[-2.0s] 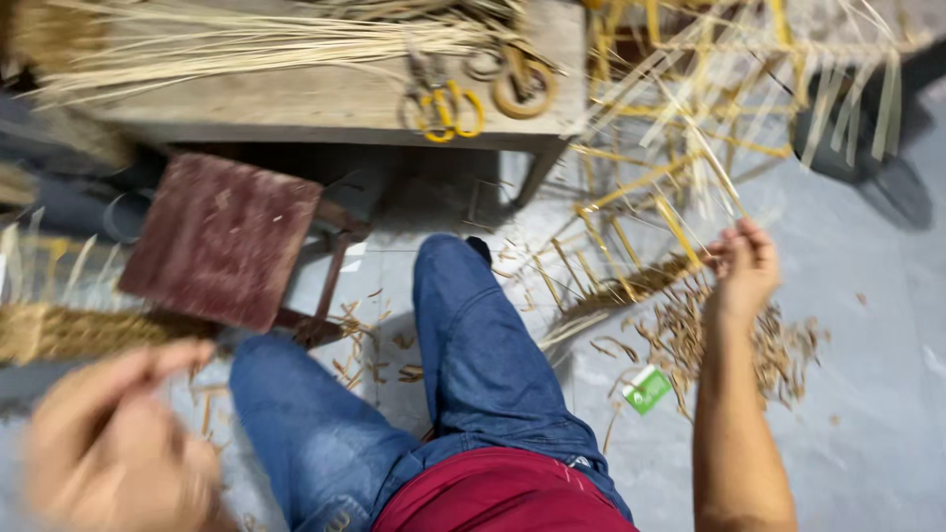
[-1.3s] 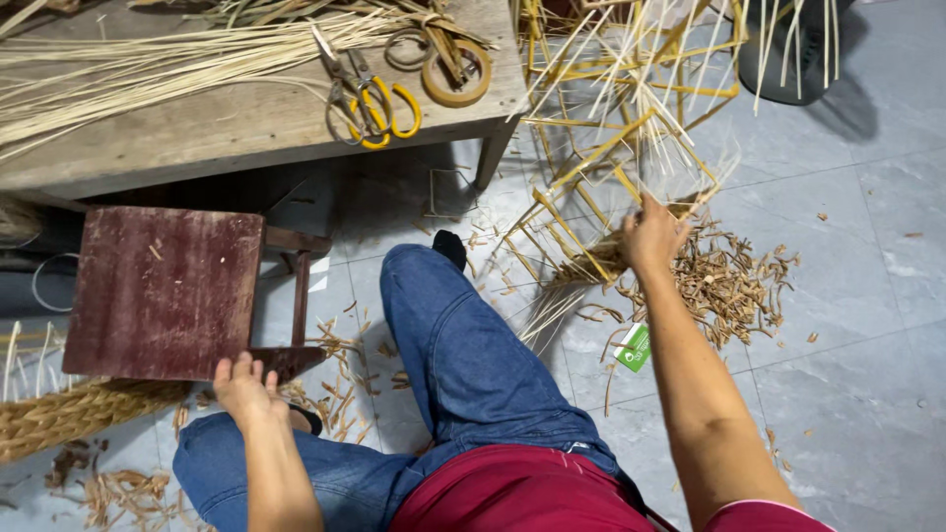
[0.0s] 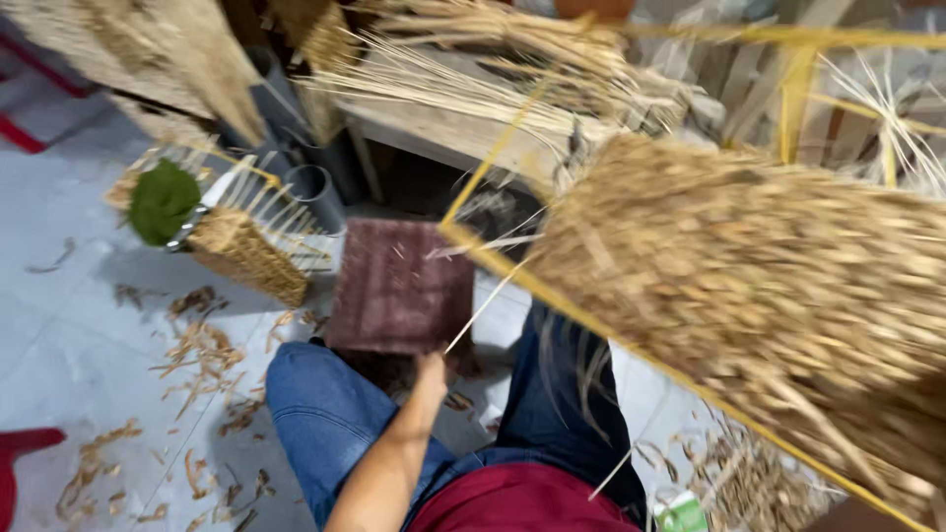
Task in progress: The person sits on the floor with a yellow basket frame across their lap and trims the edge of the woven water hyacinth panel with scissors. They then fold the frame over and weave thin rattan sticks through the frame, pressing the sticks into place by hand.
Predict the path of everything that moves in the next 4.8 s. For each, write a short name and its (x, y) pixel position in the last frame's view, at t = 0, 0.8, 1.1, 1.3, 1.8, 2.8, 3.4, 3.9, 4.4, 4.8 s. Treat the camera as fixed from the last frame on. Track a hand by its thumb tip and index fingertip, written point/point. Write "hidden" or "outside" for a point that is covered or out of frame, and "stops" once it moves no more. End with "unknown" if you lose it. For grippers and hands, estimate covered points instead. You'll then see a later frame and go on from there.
yellow basket frame with woven panel: (754, 288) (432, 348) (421, 369) (429, 369) (471, 339) (424, 349) (412, 364) (388, 343) (375, 336) (380, 332)
dark red wooden stool: (404, 285) (394, 252) stops
grey-handled metal scissors: (576, 157) (576, 157) (576, 157) (576, 157) (584, 162) (700, 233) (682, 387) (700, 463) (621, 442) (616, 435)
long dried water hyacinth strand: (806, 417) (478, 393) (449, 413) (458, 422) (472, 398) (452, 418) (456, 425) (434, 404) (419, 391) (411, 383)
left hand: (454, 319)/(440, 314) (158, 460)/(225, 408) (195, 494)/(234, 449) (210, 528)/(235, 462) (304, 473)/(300, 424) outside/(253, 491) (248, 504)/(230, 445) (543, 398)/(536, 385) (543, 377)/(544, 366) (557, 382)/(559, 378)
right hand: (909, 330)/(912, 326) (565, 305)/(565, 294) (608, 286)/(593, 266) (598, 201)/(598, 188) (574, 154)/(576, 140) (703, 267)/(707, 222) (716, 414)/(696, 376) (740, 500)/(709, 444) (645, 494)/(645, 437) (631, 485)/(634, 433)

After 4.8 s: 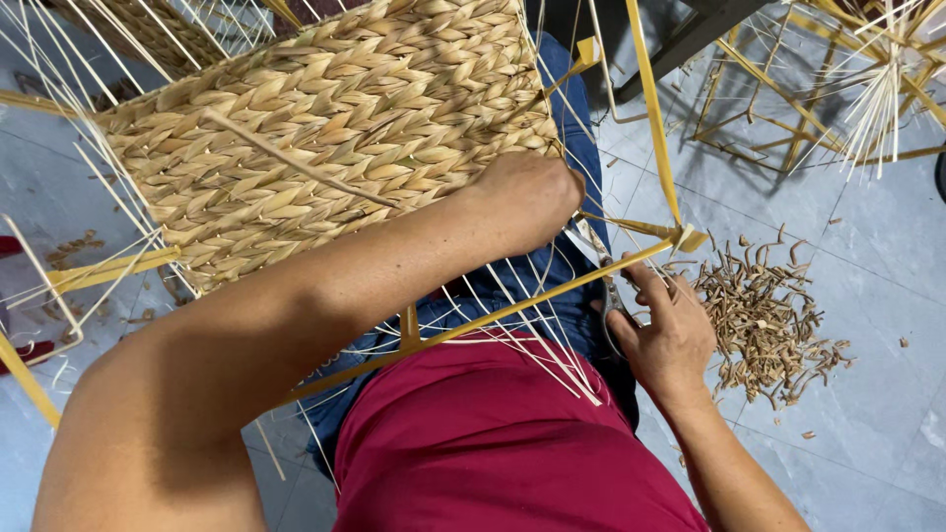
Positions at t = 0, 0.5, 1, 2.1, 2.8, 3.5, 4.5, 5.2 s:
yellow basket frame with woven panel: (333, 136) (334, 134) (350, 156) (375, 157) (368, 152) (373, 152) stops
grey-handled metal scissors: (605, 263) (595, 243) (590, 235) (543, 213) (590, 226) (569, 235) (555, 237) (578, 239)
long dried water hyacinth strand: (377, 199) (392, 194) (304, 156) (402, 158) (387, 172) (384, 169) (380, 162) (394, 158)
left hand: (547, 205)/(550, 200) (550, 195)/(558, 187) (501, 99)/(509, 93) (512, 166)/(509, 158) (510, 200)/(493, 176) (487, 216)/(493, 189) (473, 207)/(480, 181) (497, 210)/(504, 185)
right hand: (611, 311)/(626, 262) (604, 288)/(614, 237) (592, 287)/(612, 234) (561, 255)/(553, 199) (595, 281)/(604, 219) (587, 281)/(577, 221) (583, 278)/(566, 220) (600, 284)/(588, 226)

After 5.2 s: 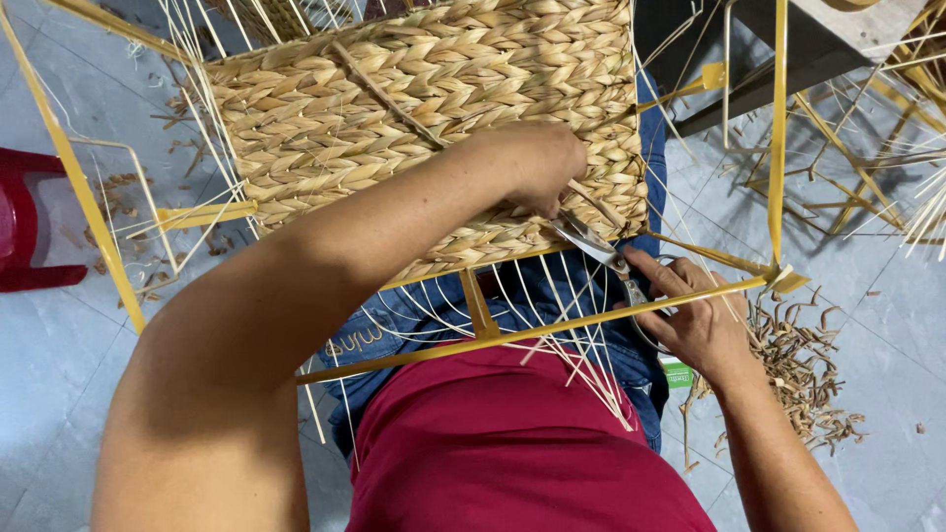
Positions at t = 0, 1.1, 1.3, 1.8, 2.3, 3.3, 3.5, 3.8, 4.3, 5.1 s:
grey-handled metal scissors: (618, 263) (600, 261) (581, 256) (577, 256) (650, 268) (631, 252) (629, 255) (638, 252) (589, 235) (580, 203)
long dried water hyacinth strand: (451, 151) (439, 150) (438, 151) (436, 150) (460, 173) (464, 177) (461, 175) (455, 121) (444, 16) (443, 53)
left hand: (542, 220)/(554, 196) (524, 219)/(549, 194) (524, 220)/(549, 199) (539, 216)/(559, 196) (565, 209)/(571, 199) (587, 214)/(583, 194) (590, 192)/(580, 183) (574, 55)/(555, 55) (489, 48)/(469, 53) (480, 112)/(461, 76)
right hand: (630, 311)/(630, 253) (609, 309)/(610, 246) (601, 298)/(594, 241) (601, 301)/(589, 245) (642, 312)/(669, 261) (638, 303)/(645, 245) (634, 302)/(644, 248) (626, 305)/(654, 247) (585, 282)/(604, 219) (575, 249)/(593, 172)

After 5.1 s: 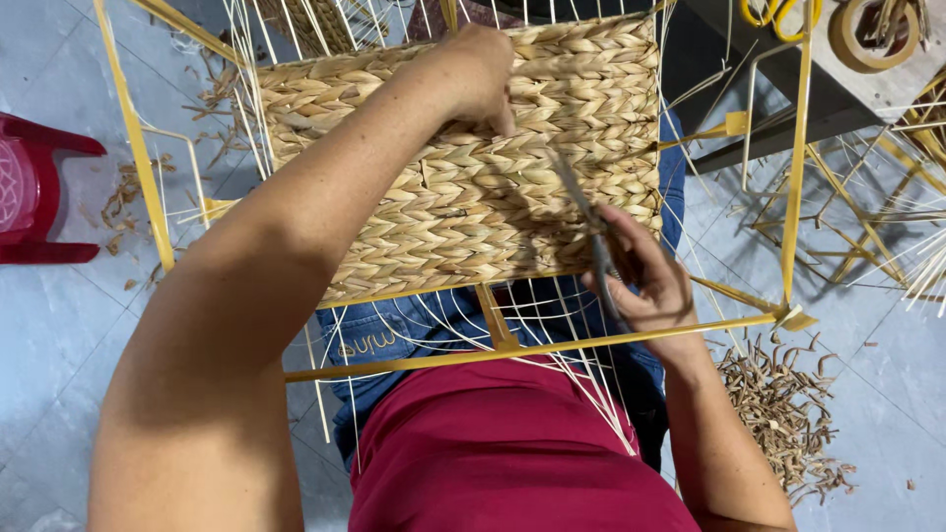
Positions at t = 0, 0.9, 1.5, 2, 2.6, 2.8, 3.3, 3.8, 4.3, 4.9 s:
grey-handled metal scissors: (594, 229) (571, 190) (562, 187) (555, 179) (550, 178) (554, 185) (570, 204) (543, 197) (540, 199) (612, 194)
long dried water hyacinth strand: (473, 74) (473, 54) (455, 96) (446, 94) (440, 105) (451, 86) (435, 113) (419, 114) (429, 78) (158, 185)
left hand: (503, 133)/(487, 98) (508, 97)/(505, 75) (515, 120)/(500, 91) (531, 107)/(524, 88) (520, 128)/(510, 98) (523, 108)/(519, 86) (504, 148)/(503, 108) (492, 139)/(480, 109) (510, 107)/(487, 80) (39, 125)/(73, 120)
right hand: (585, 273)/(609, 201) (575, 244)/(584, 181) (568, 245)/(581, 179) (561, 236)/(576, 173) (560, 237)/(570, 173) (564, 236)/(569, 177) (573, 260)/(588, 194) (555, 252)/(559, 188) (556, 260)/(559, 192) (612, 246)/(632, 187)

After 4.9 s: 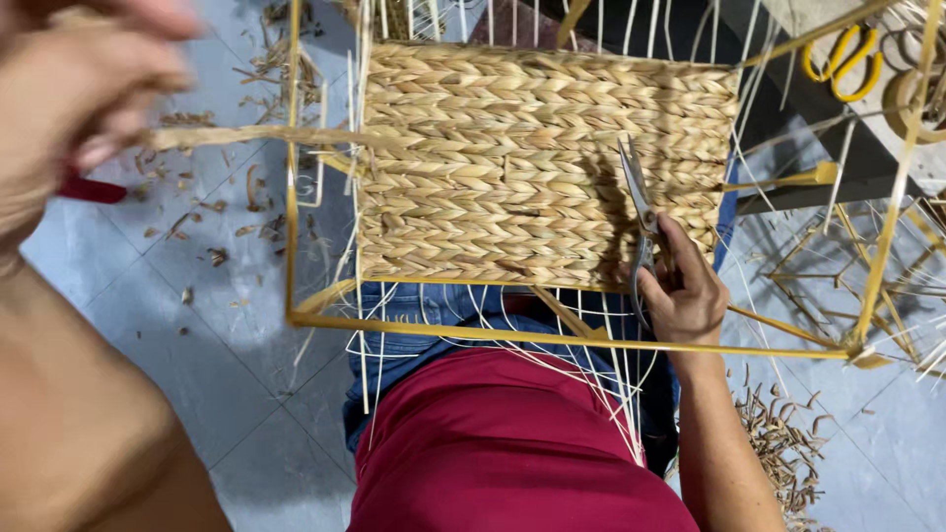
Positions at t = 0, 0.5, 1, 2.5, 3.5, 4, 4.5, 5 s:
yellow basket frame with woven panel: (540, 170) (540, 170) (551, 190) (544, 177) stops
grey-handled metal scissors: (647, 222) (658, 225) (647, 254) (594, 147) (594, 161) (549, 165) (509, 142) (513, 141)
left hand: (145, 56)/(173, 57) (195, 145)/(125, 81) (375, 207)/(380, 178) (526, 85)/(534, 77) (488, 68)/(495, 52) (466, 97)/(475, 81) (461, 88)/(467, 73) (478, 79)/(486, 58)
right hand: (638, 272)/(669, 218) (649, 271)/(677, 222) (646, 304)/(666, 252) (600, 204)/(615, 139) (590, 211)/(610, 154) (560, 215)/(567, 151) (521, 193)/(527, 127) (532, 186)/(534, 127)

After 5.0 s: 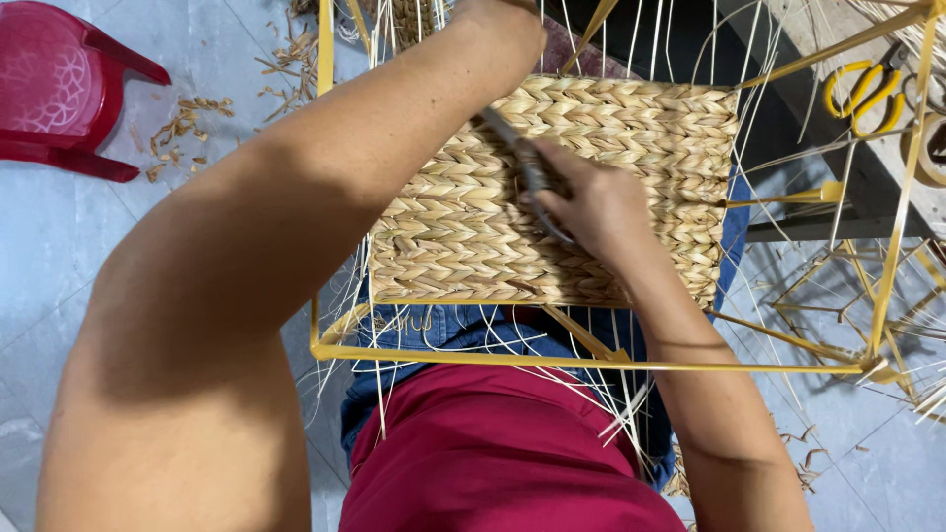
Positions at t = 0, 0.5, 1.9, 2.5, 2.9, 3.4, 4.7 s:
grey-handled metal scissors: (523, 151) (596, 192) (535, 193) (529, 193) (548, 217) (537, 216) (540, 223)
left hand: (494, 87)/(503, 66) (509, 126)/(515, 117) (449, 149)/(460, 130) (476, 118)/(486, 101) (336, 74)/(352, 71) (358, 171)/(367, 167) (471, 193)/(466, 186)
right hand: (539, 197)/(545, 138) (593, 243)/(615, 185) (551, 240)/(549, 175) (555, 240)/(545, 181) (571, 263)/(560, 202) (570, 259)/(547, 200) (571, 267)/(549, 203)

